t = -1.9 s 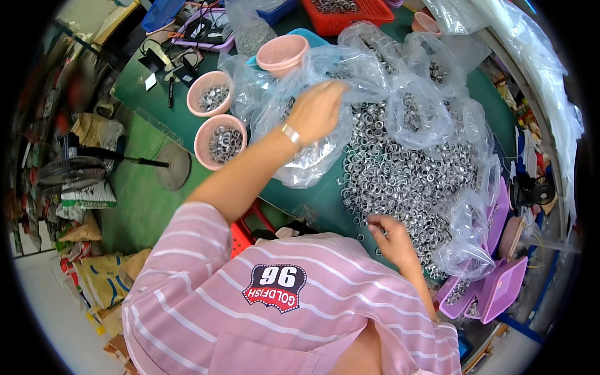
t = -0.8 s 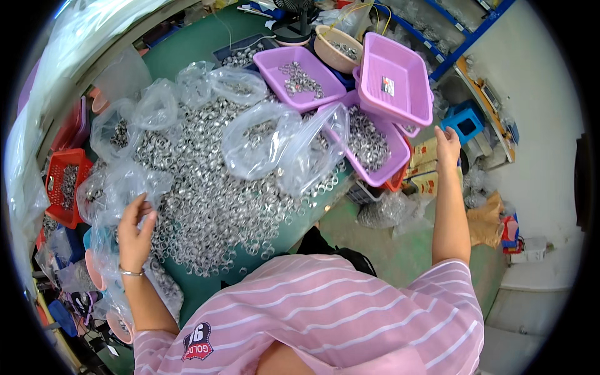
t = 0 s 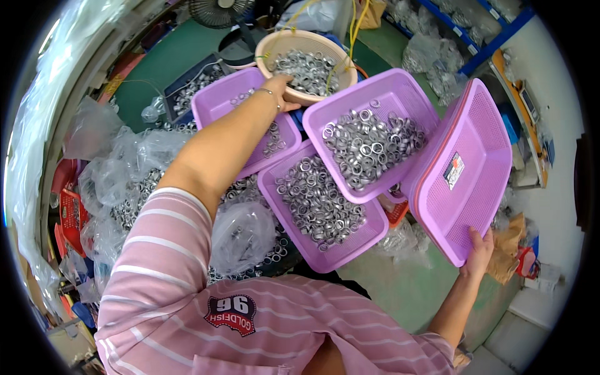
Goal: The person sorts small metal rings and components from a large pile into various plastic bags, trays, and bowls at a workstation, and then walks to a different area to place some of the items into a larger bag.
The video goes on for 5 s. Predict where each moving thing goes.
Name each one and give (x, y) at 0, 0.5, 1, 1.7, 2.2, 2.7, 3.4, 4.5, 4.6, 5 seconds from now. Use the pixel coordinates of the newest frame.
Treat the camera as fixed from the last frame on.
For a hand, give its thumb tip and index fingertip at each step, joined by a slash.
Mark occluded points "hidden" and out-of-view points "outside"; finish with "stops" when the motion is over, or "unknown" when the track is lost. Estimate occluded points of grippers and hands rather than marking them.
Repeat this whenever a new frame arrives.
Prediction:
stack of empty purple baskets: (461, 172) (450, 183) (404, 130) (347, 142) stops
beige colander with wire handles: (306, 66) (294, 65) (212, 129) (155, 272) (145, 304) (113, 304) (99, 292) stops
batch of metal rings: (305, 72) (293, 70) (218, 136) (170, 258) (159, 291) (129, 292) (110, 279) stops
left hand: (291, 76)/(288, 80) (269, 82)/(269, 81) (177, 188)/(181, 170) (166, 309)/(158, 292) (147, 320)/(146, 309) (123, 310)/(120, 296) (111, 286)/(111, 284) (103, 281)/(104, 275) stops
right hand: (473, 228)/(477, 216) (456, 235)/(459, 226) (439, 189)/(441, 172) (189, 210)/(192, 195) (164, 289)/(168, 273) (113, 302)/(118, 288) (85, 284)/(95, 271) (86, 287)/(89, 264) stops

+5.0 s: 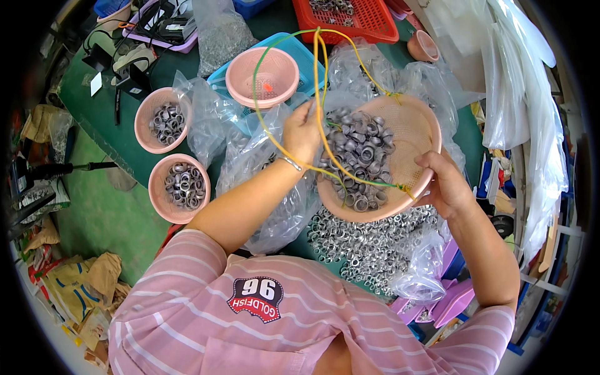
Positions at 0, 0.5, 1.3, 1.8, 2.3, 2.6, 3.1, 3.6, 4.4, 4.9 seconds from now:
beige colander with wire handles: (380, 157) (383, 148) (384, 141) (397, 137) (400, 129) (406, 128) (415, 129) (398, 228) (377, 242) (377, 242)
batch of metal rings: (356, 157) (358, 152) (356, 144) (352, 136) (348, 129) (340, 131) (332, 130) stops
clear plastic bag of rings: (333, 111) (324, 120) (324, 120) (317, 119) (324, 118) (327, 120) (333, 126) (328, 130) stops
empty pink strainer bowl: (262, 77) (262, 77) (262, 77) (262, 77) (262, 77) (262, 77) (262, 77) (259, 76) (248, 81) (241, 83)
left hand: (318, 106)/(318, 103) (321, 164)/(310, 148) (323, 152)/(310, 139) (315, 139)/(315, 141) (315, 133)/(313, 142) (315, 135)/(315, 141) (317, 140)/(316, 139) (267, 102)/(267, 90) (298, 102)/(300, 101) (299, 101)/(296, 102)
right hand: (426, 160)/(422, 141) (426, 147)/(421, 135) (421, 143)/(430, 113) (431, 142)/(440, 108) (430, 138)/(444, 97) (434, 142)/(452, 96) (443, 161)/(465, 100) (450, 240)/(457, 225) (297, 84)/(297, 81) (291, 84)/(288, 83)

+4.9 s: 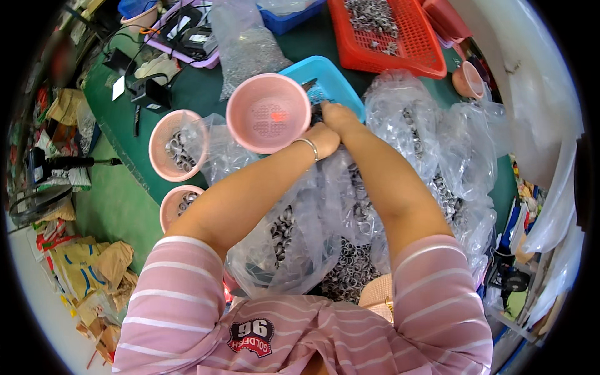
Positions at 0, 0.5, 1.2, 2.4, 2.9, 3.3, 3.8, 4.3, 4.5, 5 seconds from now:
beige colander with wire handles: (379, 294) (379, 294) (379, 294) (379, 294) (396, 285) (423, 313) outside (383, 357) (399, 351) (399, 351)
clear plastic bag of rings: (354, 195) (354, 195) (357, 183) (368, 169) (368, 169) (368, 169) hidden hidden hidden hidden
left hand: (331, 140)/(328, 139) (338, 123)/(322, 131) (351, 107)/(346, 99) (352, 149)/(352, 103) (363, 289)/(375, 272) (394, 322)/(403, 309) (395, 357)/(400, 347) (408, 347)/(410, 338) (419, 346)/(421, 339) (426, 351)/(428, 346)
right hand: (325, 115)/(323, 112) (365, 102)/(364, 111) (374, 203)/(381, 198) (483, 242)/(483, 230) (391, 329)/(386, 327) (393, 346)/(396, 338) outside (365, 361)/(364, 357) (374, 361)/(372, 356) (434, 373)/(438, 372)

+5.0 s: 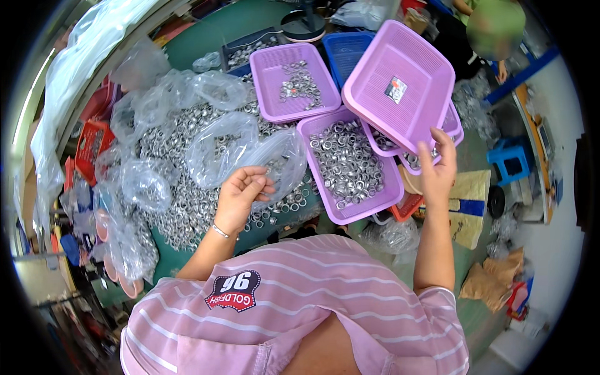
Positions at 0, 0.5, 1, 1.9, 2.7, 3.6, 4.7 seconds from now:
stack of empty purple baskets: (400, 86) (424, 83) (419, 90) (413, 94) stops
handful of small metal parts: hidden hidden hidden (477, 88) (460, 104) (464, 198) (422, 210)
left hand: (262, 179)/(265, 171) (279, 191)/(280, 184) (337, 177)/(340, 172) (315, 202)/(316, 194) (315, 197)/(318, 191) (294, 119)/(291, 115) (286, 113)/(277, 108)
right hand: (426, 146)/(435, 135) (444, 138)/(449, 129) (436, 154)/(443, 144) (460, 64)/(465, 75) (464, 82)/(465, 78) (470, 179)/(466, 188) (423, 190)/(414, 192)

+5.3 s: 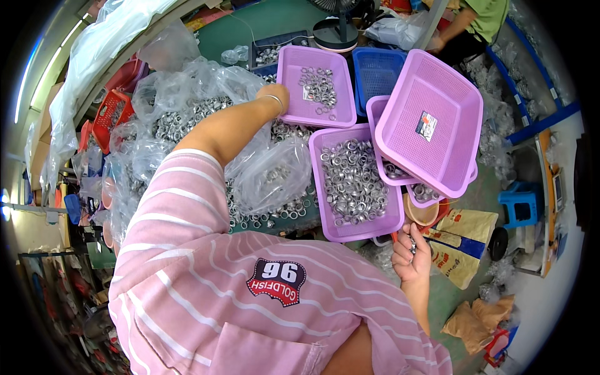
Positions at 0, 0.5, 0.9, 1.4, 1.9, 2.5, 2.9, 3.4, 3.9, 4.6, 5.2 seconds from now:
purple basket with a few rings: (316, 85) (315, 81) (308, 78) (311, 84) (242, 142) (132, 271) (136, 301) (140, 297) (124, 226) (203, 184) (202, 186)
handful of small metal parts: (412, 246) (411, 246) (406, 238) (402, 248) (353, 231) (244, 245) (200, 247) (167, 247) stops
left hand: (281, 101)/(280, 99) (277, 84)/(273, 82) (272, 85)/(269, 80) (276, 97)/(279, 96) (209, 215)/(203, 210) (150, 316)/(147, 314) (154, 342)/(151, 340) (154, 338)/(151, 336) (147, 278)/(144, 275) (196, 212)/(198, 202) (179, 224)/(187, 224)
right hand: (417, 226)/(408, 227) (414, 225)/(406, 226) (414, 223)/(406, 223) (405, 222)/(393, 228) (347, 203)/(340, 223) (238, 246)/(245, 254) (176, 248)/(182, 246) (169, 231)/(169, 230) (152, 269)/(155, 245) (235, 188)/(240, 178) (104, 21)/(104, 18)

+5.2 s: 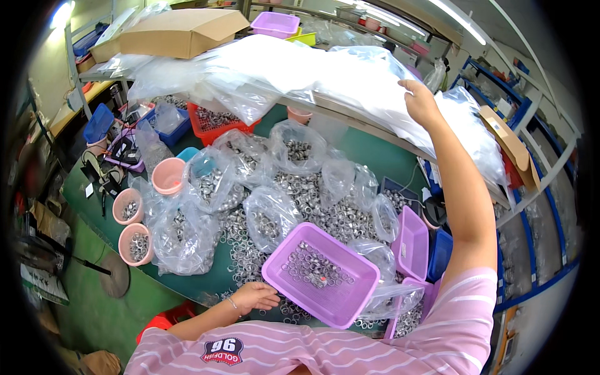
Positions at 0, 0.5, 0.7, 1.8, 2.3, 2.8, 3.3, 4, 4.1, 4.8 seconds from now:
empty clear plastic bag: (281, 67) hidden hidden (288, 70) (282, 72) (292, 75) (299, 70) (312, 97) (317, 99) (336, 153)
stack of clear plastic bags: (248, 73) hidden hidden (256, 74) (250, 75) (256, 66) (260, 59) (284, 59) (292, 57) (305, 68)
left hand: (273, 291)/(276, 294) (258, 280)/(261, 281) (260, 279)/(264, 280) (266, 276)/(271, 278) (266, 279)/(271, 281) (252, 101)/(256, 84) (259, 93)/(252, 69) (257, 87)/(264, 85) (259, 91)/(265, 89) (296, 191)/(298, 190)
right hand: (408, 93)/(401, 84) (391, 86)/(387, 85) (387, 72)/(387, 70) (356, 56)/(342, 48) (333, 64)/(338, 63) (345, 80)/(337, 71) (368, 53)/(371, 51) (390, 94)/(382, 85) (392, 85)/(386, 74) (378, 95)/(383, 89)

